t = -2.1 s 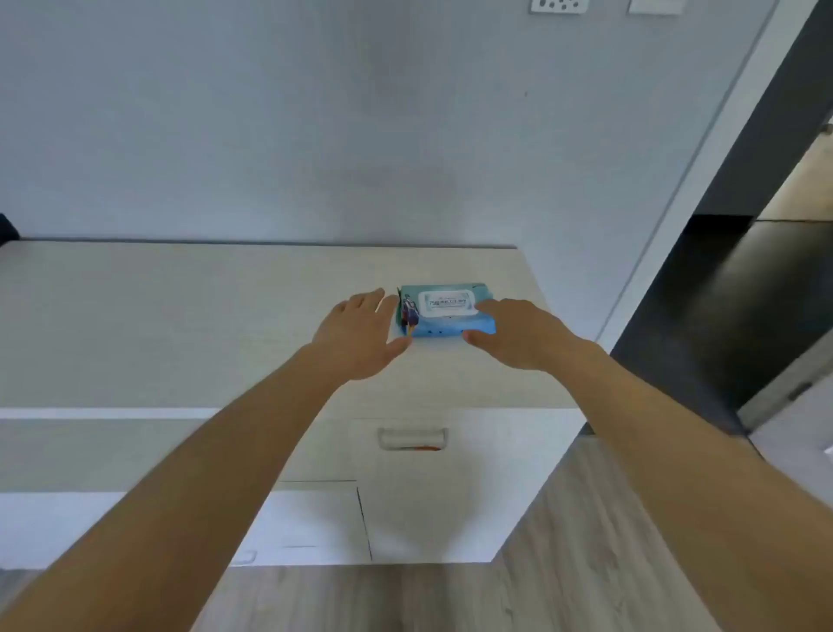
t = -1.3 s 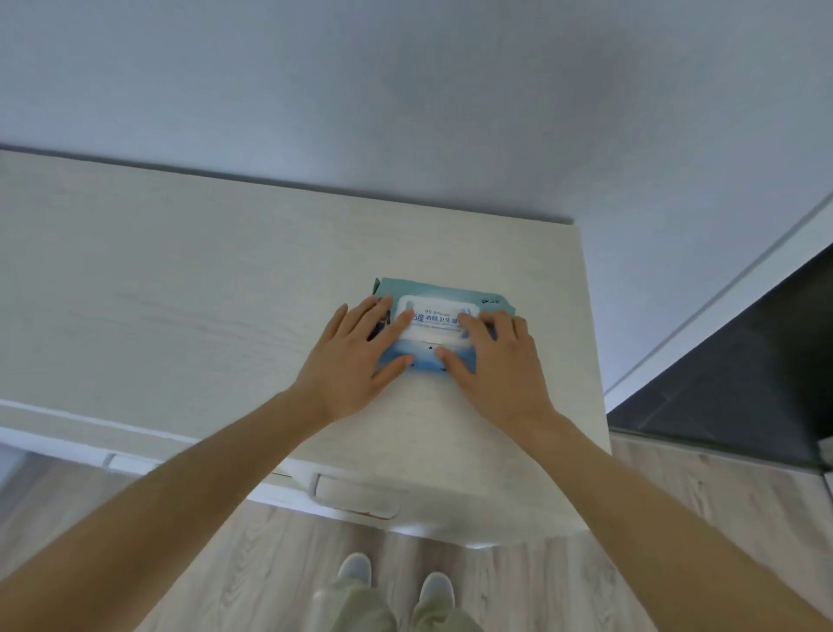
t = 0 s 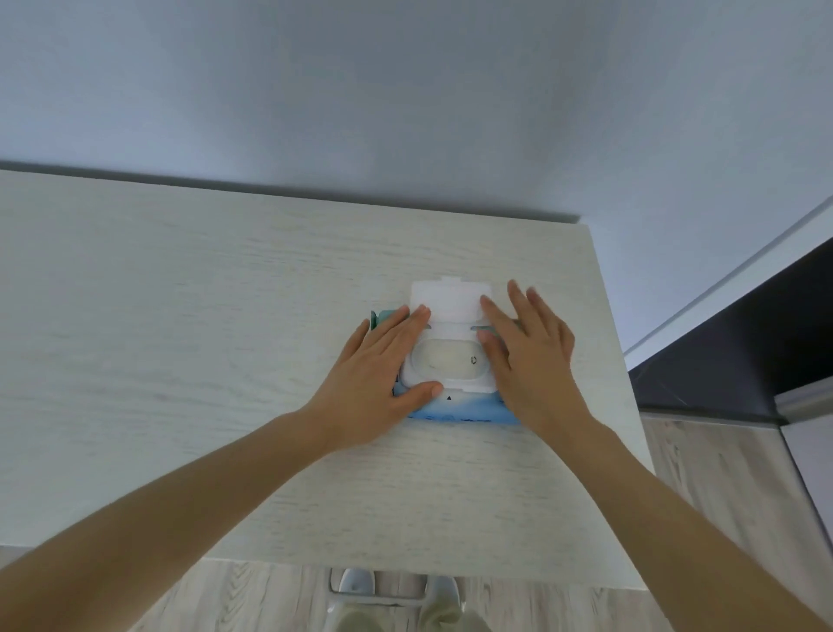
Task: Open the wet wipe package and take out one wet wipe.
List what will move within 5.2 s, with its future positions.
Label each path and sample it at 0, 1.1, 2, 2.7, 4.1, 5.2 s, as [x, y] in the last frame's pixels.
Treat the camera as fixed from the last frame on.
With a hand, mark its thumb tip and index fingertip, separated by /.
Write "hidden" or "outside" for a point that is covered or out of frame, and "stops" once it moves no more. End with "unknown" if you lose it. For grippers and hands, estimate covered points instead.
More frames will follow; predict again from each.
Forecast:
left hand: [439, 379]/[423, 301] [452, 379]/[427, 303] [451, 380]/[428, 305] [453, 382]/[430, 306] [428, 343]/[424, 289] [430, 378]/[427, 320]
right hand: [484, 331]/[485, 298] [472, 354]/[487, 358] [473, 362]/[483, 354] [477, 353]/[482, 363] [478, 321]/[465, 332] [465, 338]/[460, 348]

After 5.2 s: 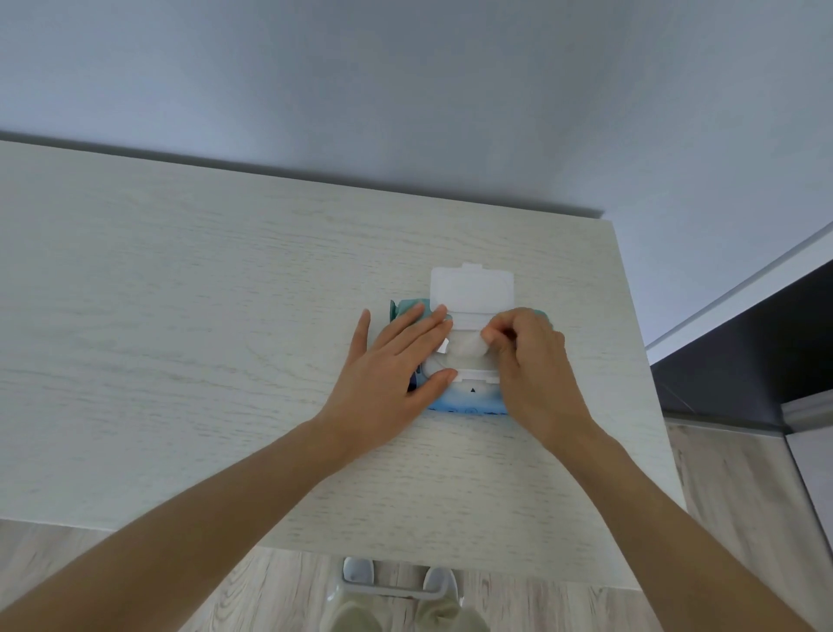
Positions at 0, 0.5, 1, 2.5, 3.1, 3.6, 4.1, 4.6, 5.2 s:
blue wet wipe package: [470, 356] [470, 357] [470, 356] [472, 354] [471, 357] [471, 353] [478, 356] [474, 345] [479, 326]
white wet wipe: hidden hidden hidden [460, 339] [556, 358] [555, 359] [554, 360] [560, 347] [523, 412]
left hand: [452, 369]/[450, 310] [454, 369]/[449, 310] [455, 369]/[448, 308] [455, 367]/[446, 311] [477, 380]/[478, 310] [474, 335]/[470, 281] [461, 328]/[459, 286] [467, 393]/[455, 349] [492, 379]/[482, 388]
right hand: [488, 331]/[483, 340] [474, 339]/[469, 339] [476, 341]/[471, 337] [450, 343]/[462, 327] [521, 331]/[526, 343] [519, 366]/[499, 342] [531, 343]/[528, 314] [547, 323]/[555, 296] [535, 350]/[518, 367]

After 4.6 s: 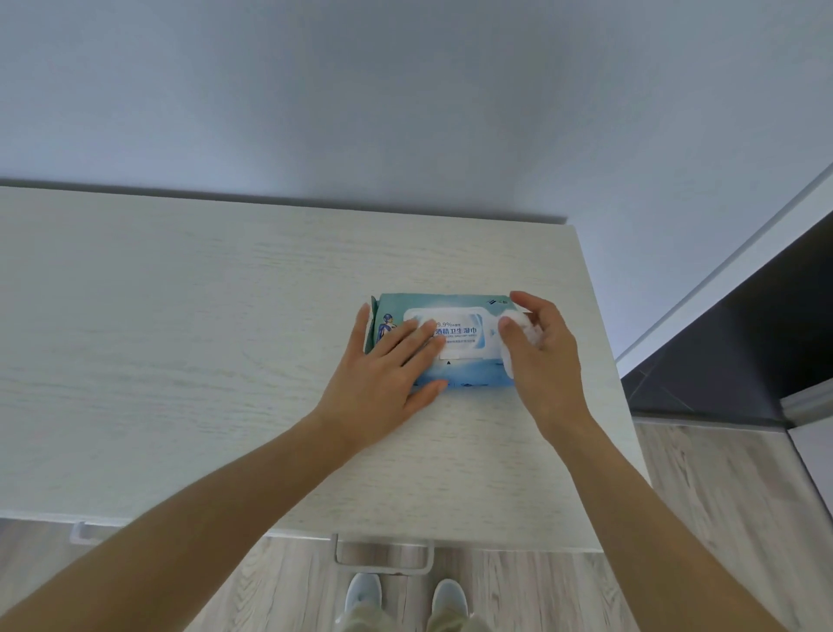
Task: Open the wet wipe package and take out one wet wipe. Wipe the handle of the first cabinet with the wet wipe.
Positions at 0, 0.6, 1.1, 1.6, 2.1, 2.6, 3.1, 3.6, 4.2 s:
blue wet wipe package: [448, 340] [454, 323] stops
white wet wipe: [519, 334] [487, 391] [460, 432] [440, 442] [440, 479] [426, 469] [433, 455] [414, 462] [452, 477]
left hand: [440, 380]/[432, 345] [459, 364]/[448, 370] [441, 425]/[430, 385] [405, 413]/[399, 407] [420, 450]/[419, 416] [412, 432]/[408, 435] [409, 459]/[407, 435] [380, 467]/[386, 435] [343, 501]/[349, 457]
right hand: [507, 313]/[511, 288] [494, 334]/[481, 351] [476, 407]/[474, 374] [463, 409]/[476, 415] [441, 448]/[438, 439] [432, 443]/[443, 451] [449, 422]/[457, 424] [426, 455]/[452, 434] [428, 465]/[437, 438]

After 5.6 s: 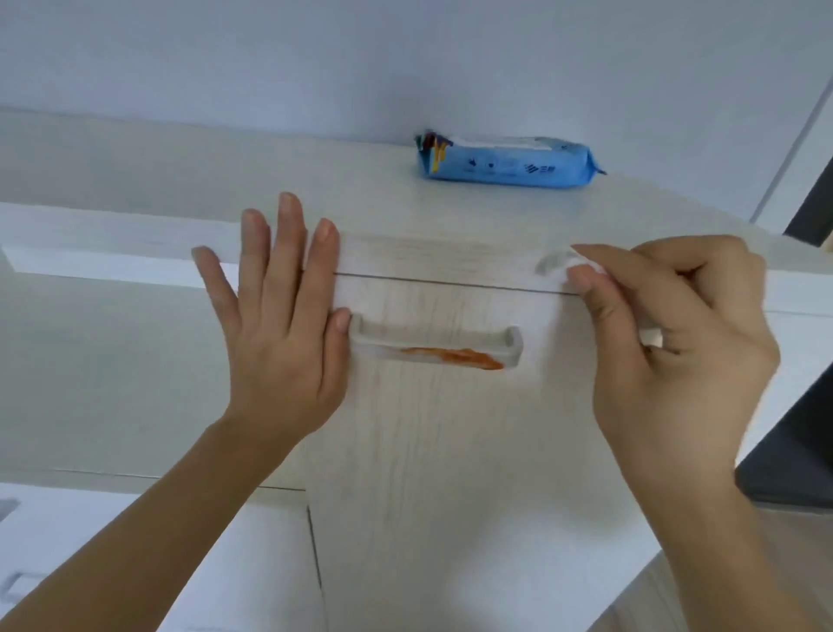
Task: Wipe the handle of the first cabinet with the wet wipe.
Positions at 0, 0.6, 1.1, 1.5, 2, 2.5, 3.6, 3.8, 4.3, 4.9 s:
white wet wipe: [573, 268] [529, 382] [510, 391] [536, 382] [536, 391] [496, 384] [496, 362] [480, 361] [485, 357] [480, 354]
left hand: [335, 282]/[309, 196] [351, 341]/[317, 266] [364, 347]/[320, 271] [363, 347]/[318, 274] [365, 349]/[320, 276] stops
right hand: [590, 265]/[585, 237] [530, 365]/[533, 340] [521, 360]/[542, 329] [546, 360]/[548, 340] [552, 379]/[582, 361] [505, 365]/[528, 342] [511, 368]/[523, 353] [486, 367]/[505, 346] [494, 364]/[506, 340] [482, 356]/[492, 335]

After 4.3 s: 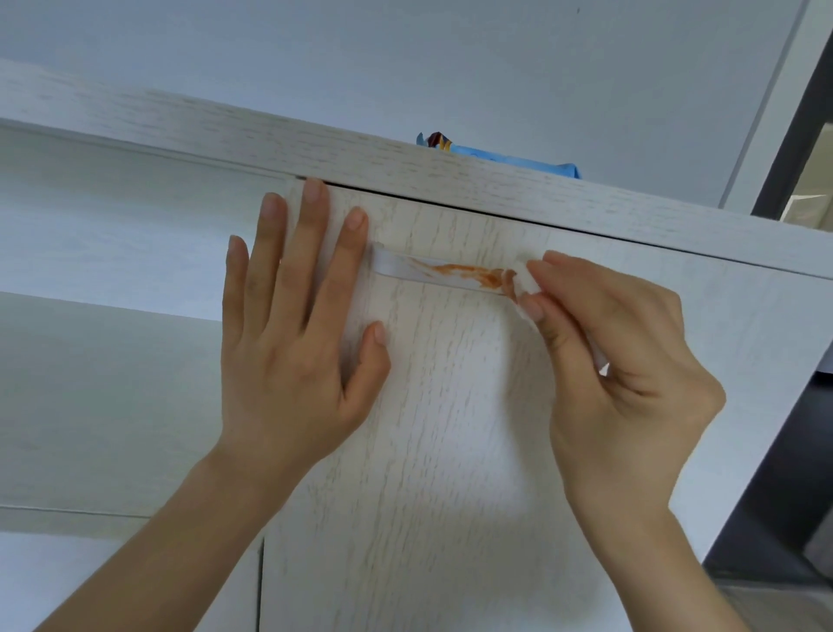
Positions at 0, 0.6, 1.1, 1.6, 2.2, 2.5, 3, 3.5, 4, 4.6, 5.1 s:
white wet wipe: [527, 288] [522, 285] [514, 281] [503, 284] [498, 296] [495, 292] [454, 292] [430, 287] [441, 270] [435, 272] [408, 258]
left hand: [370, 303]/[337, 202] [370, 303]/[337, 202] [367, 305]/[335, 202] [367, 304]/[337, 204] [365, 305]/[341, 207] [365, 306]/[343, 205] [365, 305]/[340, 206] [367, 304]/[339, 204] [366, 304]/[344, 209] [357, 314]/[319, 210] [356, 312]/[316, 214]
right hand: [536, 299]/[554, 262] [523, 288]/[537, 258] [519, 277]/[540, 247] [509, 280]/[543, 238] [499, 280]/[529, 251] [507, 271]/[565, 235] [473, 275]/[501, 249] [444, 265]/[459, 241] [439, 251]/[447, 243] [431, 248]/[441, 239] [426, 226]/[435, 223]

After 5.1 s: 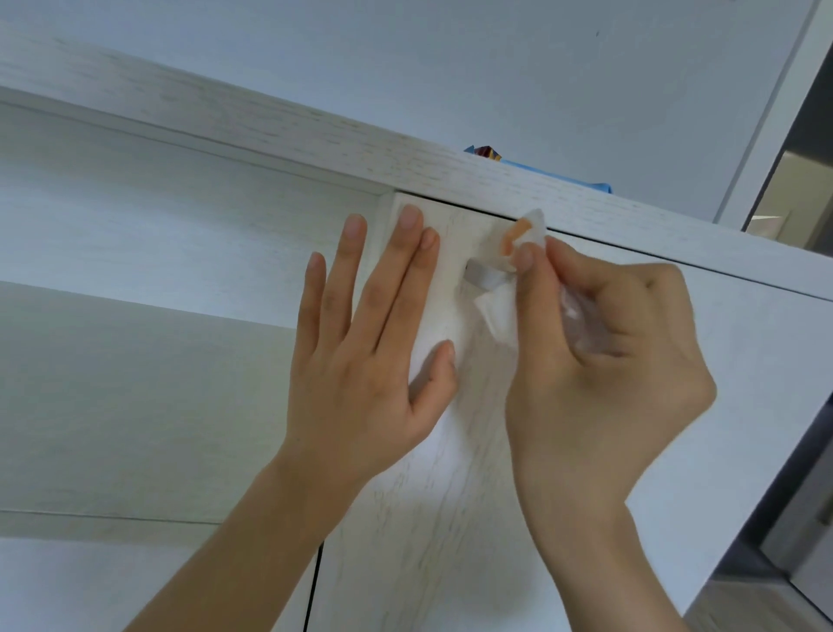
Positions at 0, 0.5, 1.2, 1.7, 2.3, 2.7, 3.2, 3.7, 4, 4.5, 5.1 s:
white wet wipe: [515, 278] [511, 261] [515, 250] [569, 274] [651, 305] [581, 282] [343, 389] outside outside outside outside
left hand: [437, 323]/[414, 228] [434, 324]/[414, 230] [434, 323]/[412, 231] [431, 322]/[411, 229] [430, 325]/[406, 230] [432, 331]/[402, 235] [245, 461]/[224, 372] outside outside outside outside
right hand: [540, 249]/[545, 246] [549, 228]/[545, 209] [497, 249]/[549, 198] [561, 257]/[612, 224] [668, 287]/[688, 260] [582, 288]/[611, 242] [346, 385]/[348, 348] outside outside outside outside

